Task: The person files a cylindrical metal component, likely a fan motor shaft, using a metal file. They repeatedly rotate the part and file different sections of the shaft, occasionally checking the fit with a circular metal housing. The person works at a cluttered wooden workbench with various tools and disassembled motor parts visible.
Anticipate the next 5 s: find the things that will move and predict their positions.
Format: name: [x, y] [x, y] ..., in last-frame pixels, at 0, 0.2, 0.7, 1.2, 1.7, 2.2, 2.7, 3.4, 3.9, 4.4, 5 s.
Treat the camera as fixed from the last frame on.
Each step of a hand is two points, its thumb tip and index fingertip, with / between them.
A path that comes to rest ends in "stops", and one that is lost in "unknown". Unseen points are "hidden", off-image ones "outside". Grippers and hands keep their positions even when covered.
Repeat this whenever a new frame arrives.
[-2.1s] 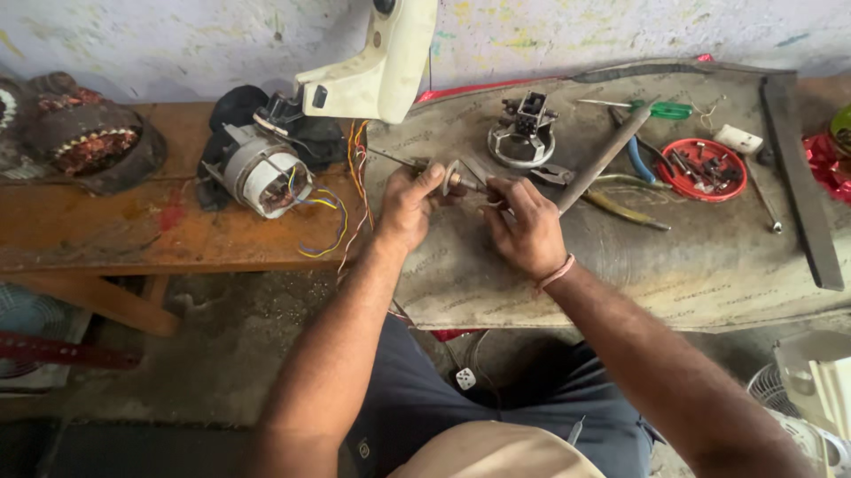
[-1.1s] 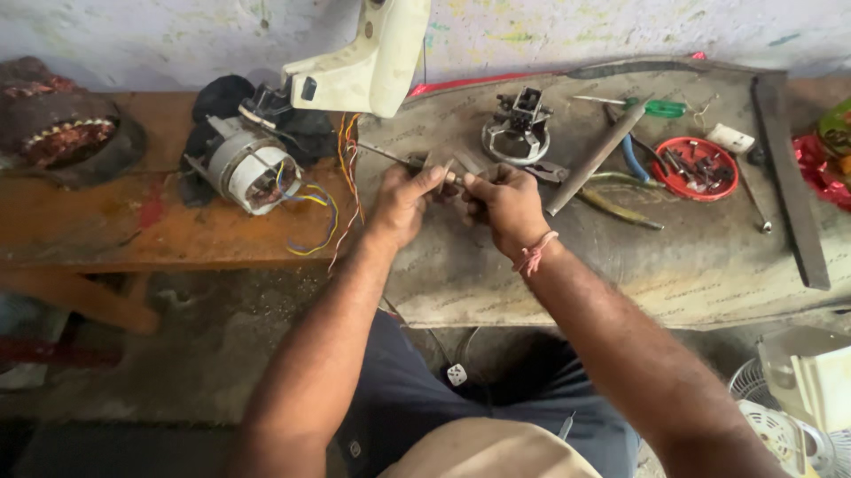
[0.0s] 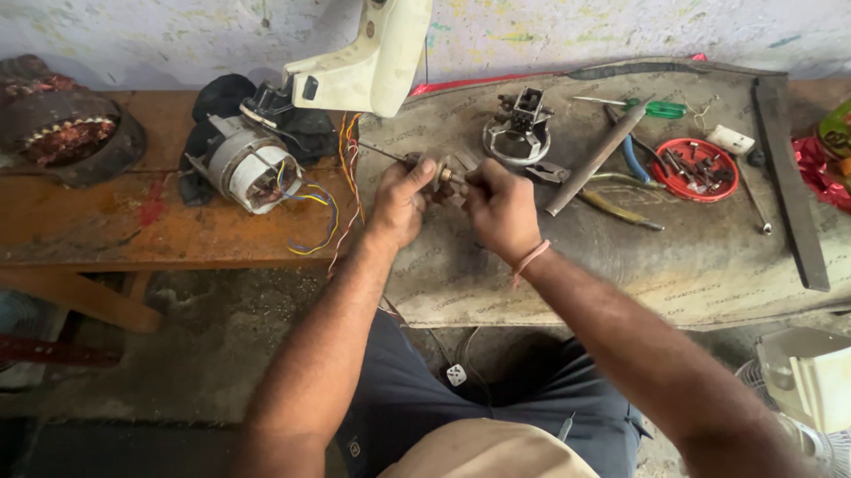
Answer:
metal motor rotor with shaft: [432, 171] [431, 173] [432, 172] [433, 174] [431, 175] [428, 168] [424, 172] [433, 175] [432, 168] [458, 186] [459, 190]
left hand: [427, 164]/[441, 164] [427, 164]/[442, 169] [427, 165]/[439, 162] [429, 163]/[442, 173] [430, 165]/[439, 165] [422, 155]/[436, 163] [420, 158]/[436, 167] [429, 166]/[440, 172] [444, 167]/[444, 174] [425, 170]/[424, 164] [429, 184]/[426, 179]
right hand: [470, 186]/[473, 184] [471, 192]/[465, 187] [456, 181]/[467, 190] [478, 203]/[483, 177] [466, 185]/[472, 191] [466, 190]/[470, 179] [461, 169]/[454, 200] [476, 204]/[484, 206] [488, 194]/[507, 133] [445, 211]/[463, 154] [446, 213]/[461, 158]

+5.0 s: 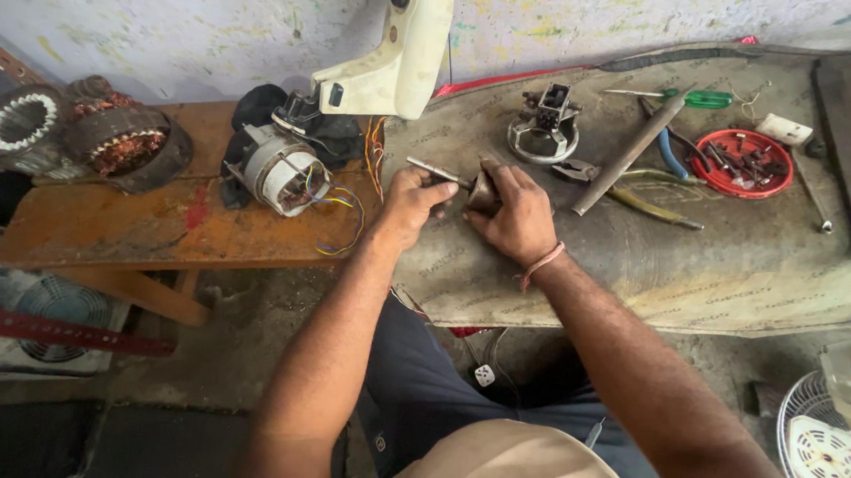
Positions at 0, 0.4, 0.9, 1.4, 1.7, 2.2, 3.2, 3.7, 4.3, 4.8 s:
metal motor rotor with shaft: [483, 193] [486, 191] [476, 182] [478, 177] [478, 169] [476, 171] [479, 172] [476, 171] [471, 160] [471, 169]
narrow rounded metal file: [629, 154] [629, 154] [629, 154] [643, 143] [643, 151] [687, 123] [513, 206] [510, 203] [504, 183] [498, 169]
left hand: [453, 186]/[451, 181] [446, 174]/[418, 161] [469, 214]/[486, 145] [491, 207]/[485, 147] [492, 190]/[477, 143] [490, 197]/[478, 141] [487, 197]/[472, 150] [486, 192]/[471, 147] [484, 177]/[467, 144] [485, 187]/[469, 147]
right hand: [469, 215]/[484, 161] [470, 213]/[487, 160] [501, 177]/[515, 153] [585, 171]/[665, 126] [608, 167]/[652, 139] [679, 202]/[694, 153] [531, 269]/[532, 220] [532, 264]/[522, 203] [525, 251]/[518, 192] [515, 225]/[510, 163]

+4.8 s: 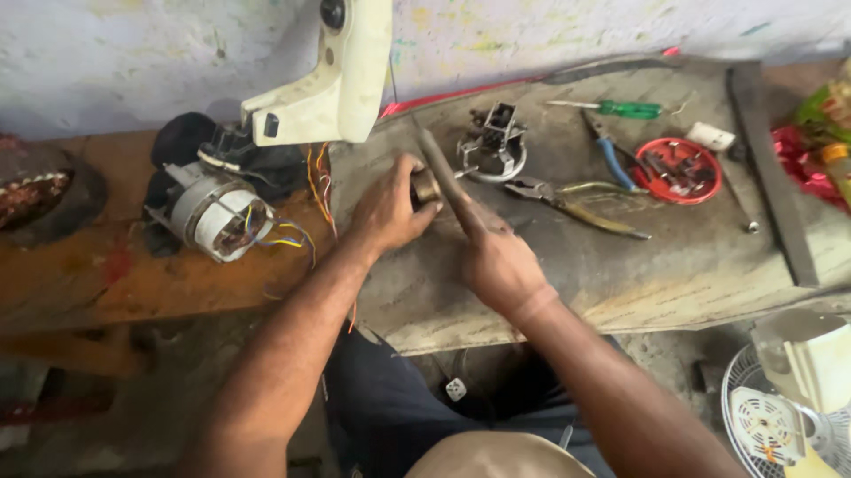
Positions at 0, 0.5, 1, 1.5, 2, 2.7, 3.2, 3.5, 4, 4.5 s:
narrow rounded metal file: [452, 190] [451, 186] [443, 175] [447, 177] [442, 169] [454, 195] [459, 201] [439, 167] stops
left hand: [440, 204]/[420, 165] [441, 206]/[420, 164] [436, 205]/[421, 169] [436, 210]/[422, 166] [434, 193]/[418, 155] [438, 215]/[422, 172] [440, 201]/[424, 166] [431, 187]/[420, 158] [436, 215]/[420, 174] [440, 224]/[424, 185]
right hand: [473, 243]/[463, 182] [475, 240]/[463, 182] [453, 221]/[449, 165] [466, 225]/[451, 174] [453, 208]/[445, 158] [473, 245]/[462, 186] [483, 261]/[472, 201] [444, 206]/[446, 164] [448, 208]/[443, 166] [454, 208]/[448, 162]

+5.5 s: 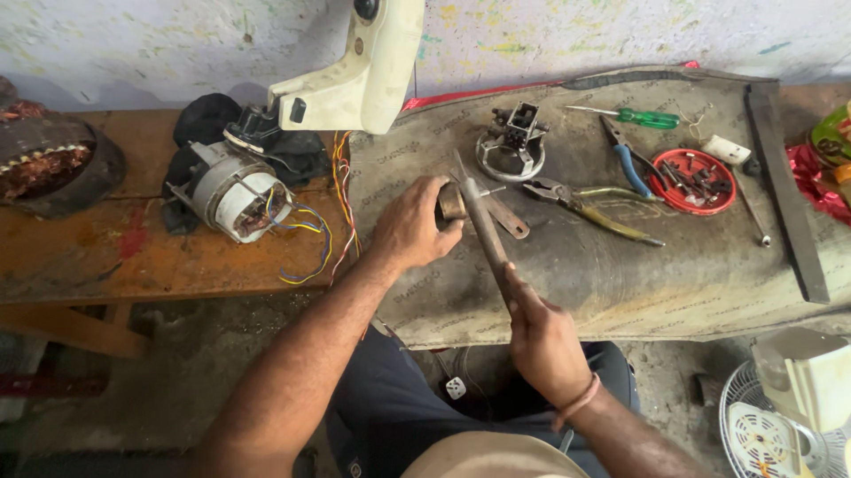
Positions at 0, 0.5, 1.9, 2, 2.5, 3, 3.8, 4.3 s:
narrow rounded metal file: [491, 242] [487, 237] [476, 218] [484, 240] [506, 168] [494, 238] [480, 232] [480, 229]
left hand: [458, 225]/[445, 178] [453, 221]/[437, 181] [455, 225]/[436, 184] [454, 227]/[442, 181] [449, 217]/[432, 166] [454, 218]/[434, 172] stops
right hand: [515, 306]/[507, 261] [513, 298]/[498, 243] [499, 290]/[490, 230] [507, 309]/[494, 252] [513, 237]/[514, 199] [519, 297]/[514, 261] [500, 293]/[490, 242] [506, 293]/[495, 240]

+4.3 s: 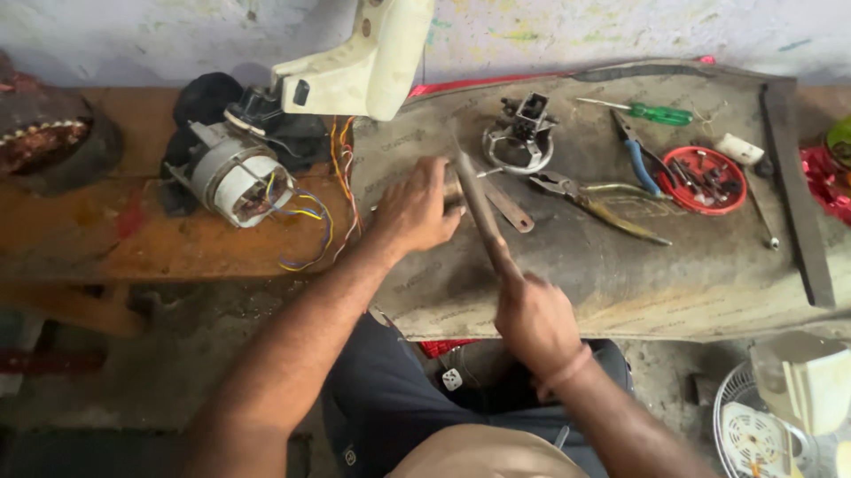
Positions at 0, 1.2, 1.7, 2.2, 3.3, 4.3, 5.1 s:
narrow rounded metal file: [484, 219] [598, 193] [586, 210] stops
large flat metal file: [796, 193] [796, 193] [800, 188] [818, 194] [488, 256] [467, 200] [558, 225]
right hand: [508, 284]/[499, 231] [581, 207]/[600, 186] [767, 252]/[821, 246] [805, 246]/[794, 245] [515, 329]/[516, 262] [489, 290]/[493, 212] [550, 309]/[576, 245]

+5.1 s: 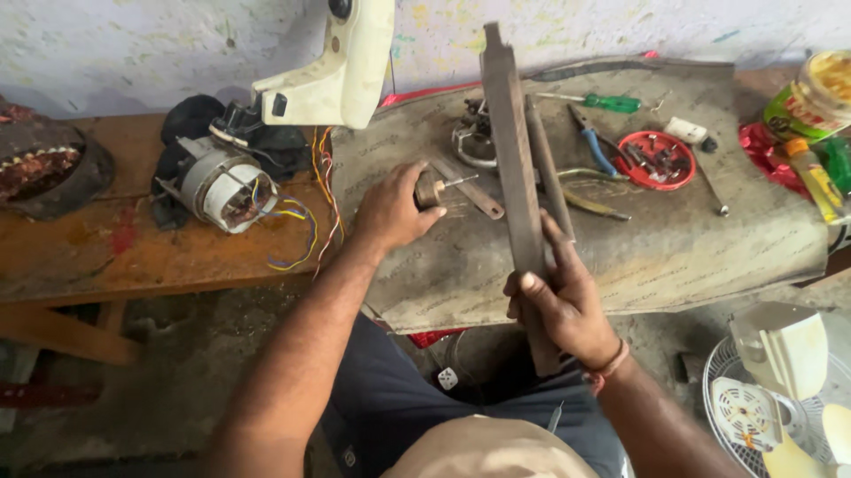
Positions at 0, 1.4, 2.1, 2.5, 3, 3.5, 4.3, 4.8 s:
metal motor rotor with shaft: [427, 190] [477, 190] [456, 203] [450, 192] [431, 172] [425, 170] [424, 168] [413, 170]
large flat metal file: [519, 193] [520, 247] [488, 142] [472, 135] [457, 169] [454, 177] [440, 132] [435, 134]
left hand: [442, 210]/[422, 159] [485, 219]/[463, 163] [487, 240]/[493, 193] [469, 225]/[446, 160] [430, 188]/[430, 167] [452, 212]/[427, 168] [431, 187]/[431, 162] [440, 203]/[435, 164]
right hand: [524, 280]/[542, 219] [547, 326]/[555, 275] [522, 259]/[534, 207] [510, 255]/[520, 202] [480, 234]/[490, 176] [500, 267]/[502, 214] [464, 194]/[470, 136] [482, 221]/[484, 167]

